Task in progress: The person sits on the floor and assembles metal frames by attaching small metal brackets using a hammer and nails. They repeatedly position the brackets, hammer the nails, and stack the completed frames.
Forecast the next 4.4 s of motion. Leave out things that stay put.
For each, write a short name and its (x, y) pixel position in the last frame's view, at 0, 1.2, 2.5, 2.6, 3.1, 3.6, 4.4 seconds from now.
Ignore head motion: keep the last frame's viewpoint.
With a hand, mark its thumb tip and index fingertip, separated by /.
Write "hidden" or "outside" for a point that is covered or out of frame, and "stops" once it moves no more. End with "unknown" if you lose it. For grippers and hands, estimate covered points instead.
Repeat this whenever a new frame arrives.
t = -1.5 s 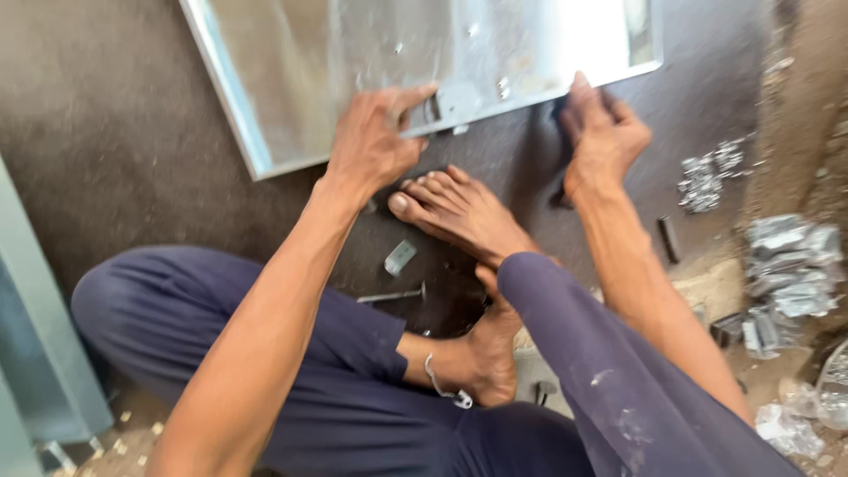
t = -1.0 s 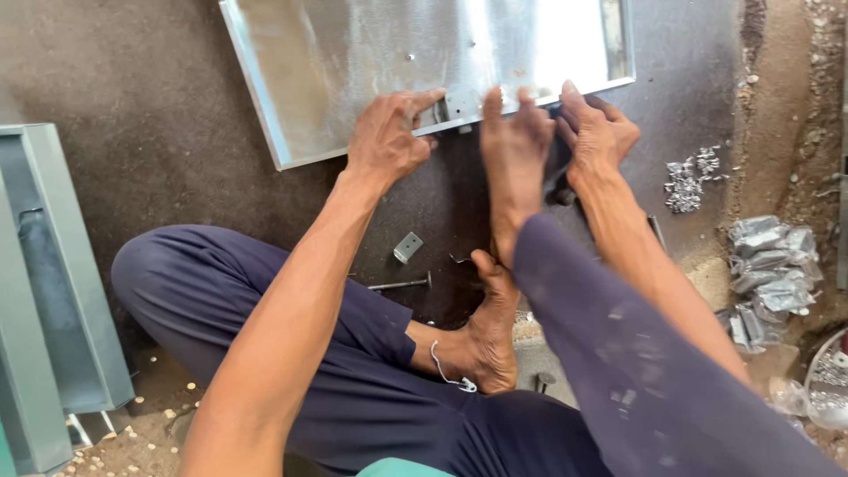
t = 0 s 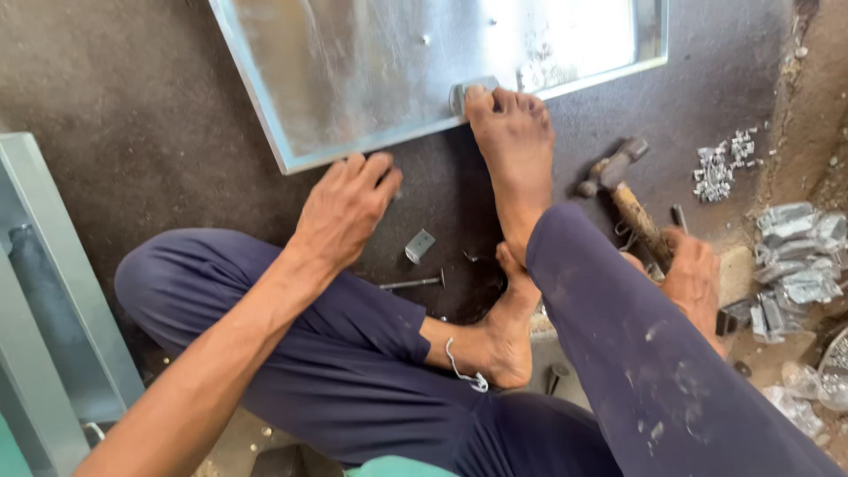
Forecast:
ball-peen hammer with wooden handle: (636, 212) (622, 218) (588, 180) (586, 180) (574, 187) (611, 182) (607, 177)
thick steel rivet punch: (395, 193) (412, 95) (438, 137) (438, 136) (430, 128) (458, 119) (444, 165)
left hand: (376, 202)/(396, 173) (436, 120)/(428, 79) (442, 162)/(431, 136) (439, 161)/(429, 132) (441, 144)/(422, 122) (452, 123)/(471, 100) (429, 155)/(425, 144)
right hand: (485, 123)/(478, 111) (558, 203)/(566, 179) (597, 249)/(600, 274) (593, 251)/(595, 275) (587, 256)/(587, 277) (612, 258)/(610, 266) (594, 246)/(598, 265)

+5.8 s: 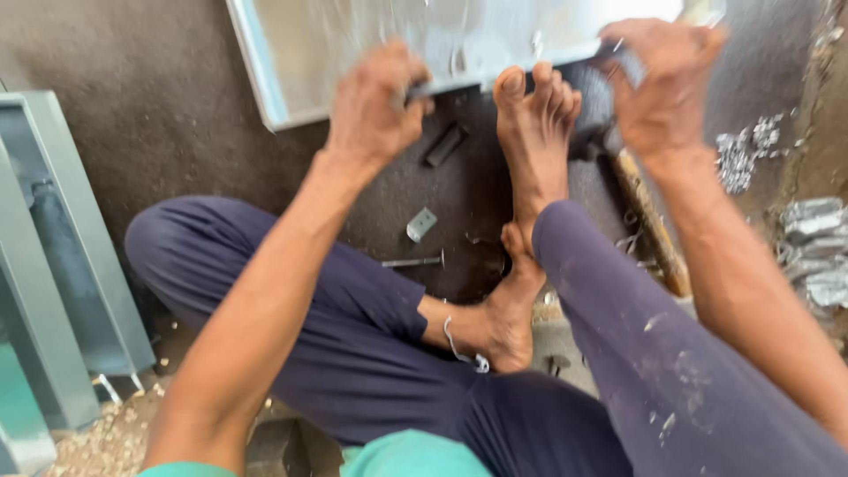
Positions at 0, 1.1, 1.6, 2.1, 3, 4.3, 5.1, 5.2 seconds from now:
ball-peen hammer with wooden handle: (643, 205) (643, 205) (696, 181) (614, 81) (647, 152) (616, 147) (614, 103) (641, 117)
thick steel rivet punch: (444, 143) (460, 120) (472, 68) (477, 59) (456, 84) (445, 43) (483, 73) (486, 69)
left hand: (428, 100)/(418, 84) (465, 135)/(454, 124) (454, 72)/(481, 49) (469, 67)/(484, 45) (458, 111)/(444, 79) (468, 71)/(470, 40) (475, 81)/(489, 70) (474, 81)/(488, 70)
right hand: (607, 68)/(610, 51) (625, 178)/(669, 143) (662, 248)/(656, 242) (613, 154)/(628, 186) (642, 223)/(637, 249) (622, 212)/(626, 239) (617, 180)/(632, 198) (619, 181)/(633, 200)

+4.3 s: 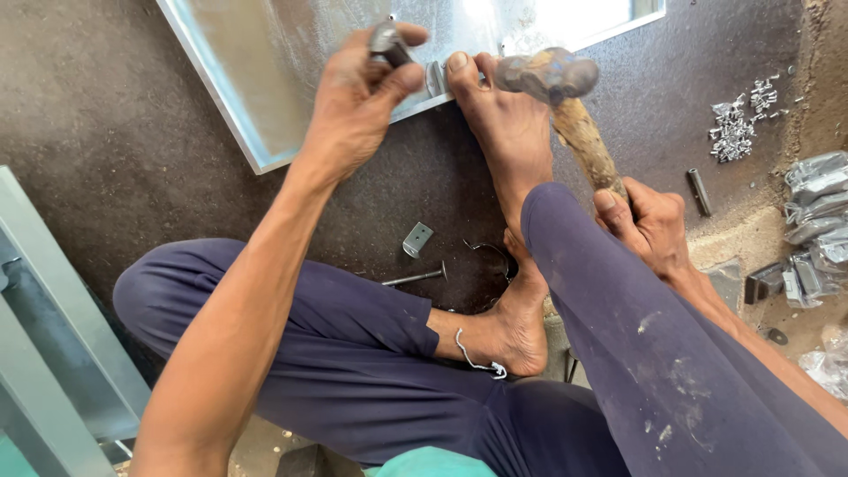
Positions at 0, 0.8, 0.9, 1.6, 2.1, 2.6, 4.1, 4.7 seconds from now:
ball-peen hammer with wooden handle: (579, 133) (554, 89) (585, 99) (609, 135) (604, 132) (599, 134) (695, 238) (656, 201)
thick steel rivet punch: (390, 45) (438, 70) (440, 65) (421, 79) (421, 77) (402, 63) (464, 148) (464, 148)
thin steel punch: (698, 192) (698, 192) (698, 192) (698, 192) (698, 192) (698, 192) (747, 160) (435, 62)
left hand: (419, 71)/(416, 38) (431, 78)/(443, 65) (429, 78)/(442, 65) (426, 112)/(409, 84) (425, 107)/(411, 81) (416, 90)/(395, 65) (663, 170)/(719, 151) (429, 73)/(441, 52)
right hand: (599, 192)/(608, 218) (588, 164)/(607, 178) (590, 164)/(608, 180) (622, 195)/(626, 228) (618, 193)/(623, 227) (613, 193)/(621, 224) (733, 193)/(734, 190) (481, 97)/(466, 68)

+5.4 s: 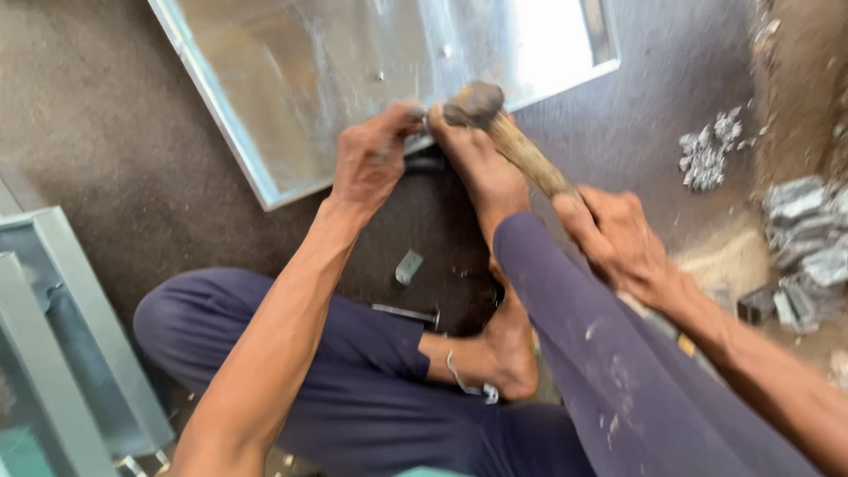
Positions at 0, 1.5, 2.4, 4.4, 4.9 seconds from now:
ball-peen hammer with wooden handle: (521, 148) (599, 175) (490, 172) (625, 265) (616, 194)
thick steel rivet punch: (424, 163) (386, 126) (406, 121) hidden (550, 303)
thin steel punch: (416, 119) (427, 339) stops
left hand: (405, 112)/(421, 95) (399, 142)/(405, 111) (388, 124)/(406, 96) unknown
right hand: (569, 197)/(582, 226) (621, 227)/(610, 249) (558, 180)/(558, 185) (613, 198)/(617, 189) (635, 195)/(607, 177)

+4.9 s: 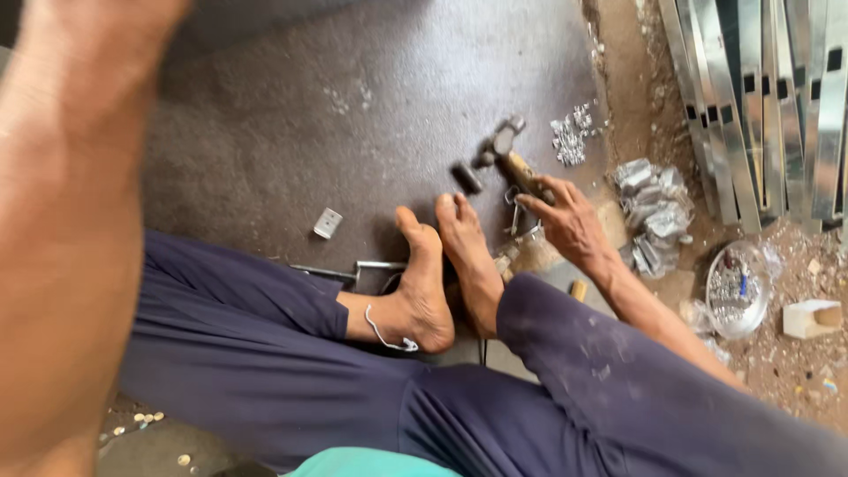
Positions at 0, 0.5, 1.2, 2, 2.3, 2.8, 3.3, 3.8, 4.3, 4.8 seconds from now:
shiny sheet-metal tray panel: hidden outside outside outside outside (299, 88) stops
ball-peen hammer with wooden handle: (525, 179) (515, 212) stops
small metal key: (514, 212) (489, 172) outside outside outside (427, 235) (248, 249) hidden hidden hidden
right hand: (545, 217)/(522, 201) (509, 196)/(508, 183) outside outside/(340, 19) (347, 52)/(369, 85) (439, 244)/(427, 217) (532, 253)/(528, 236) (494, 238)/(480, 226) (364, 311)/(371, 303) (359, 277)/(359, 269)

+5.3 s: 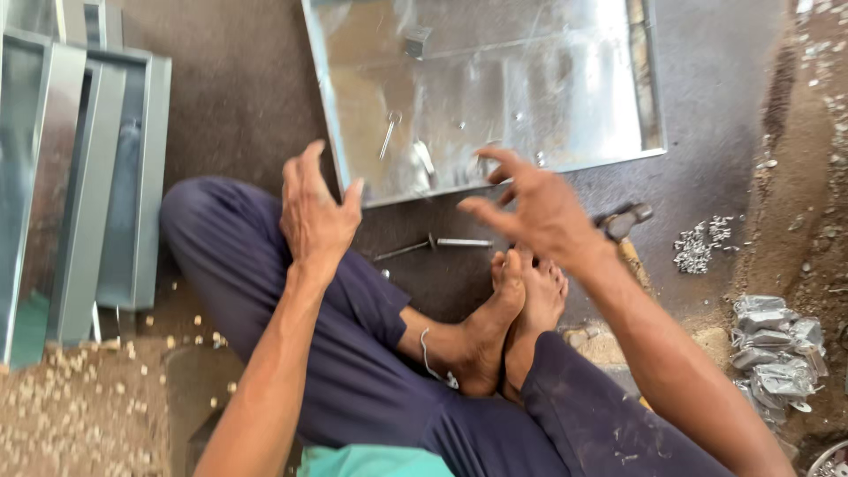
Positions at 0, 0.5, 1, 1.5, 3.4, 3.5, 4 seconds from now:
shiny sheet-metal tray panel: (484, 86) (519, 98) (527, 3) outside hidden outside outside
left hand: (362, 177)/(324, 138) (356, 241)/(353, 168) (464, 129)/(470, 132) outside unknown
right hand: (477, 213)/(488, 168) (612, 188)/(597, 172) (611, 192)/(613, 168) (516, 282)/(523, 282) (445, 287)/(436, 277) stops

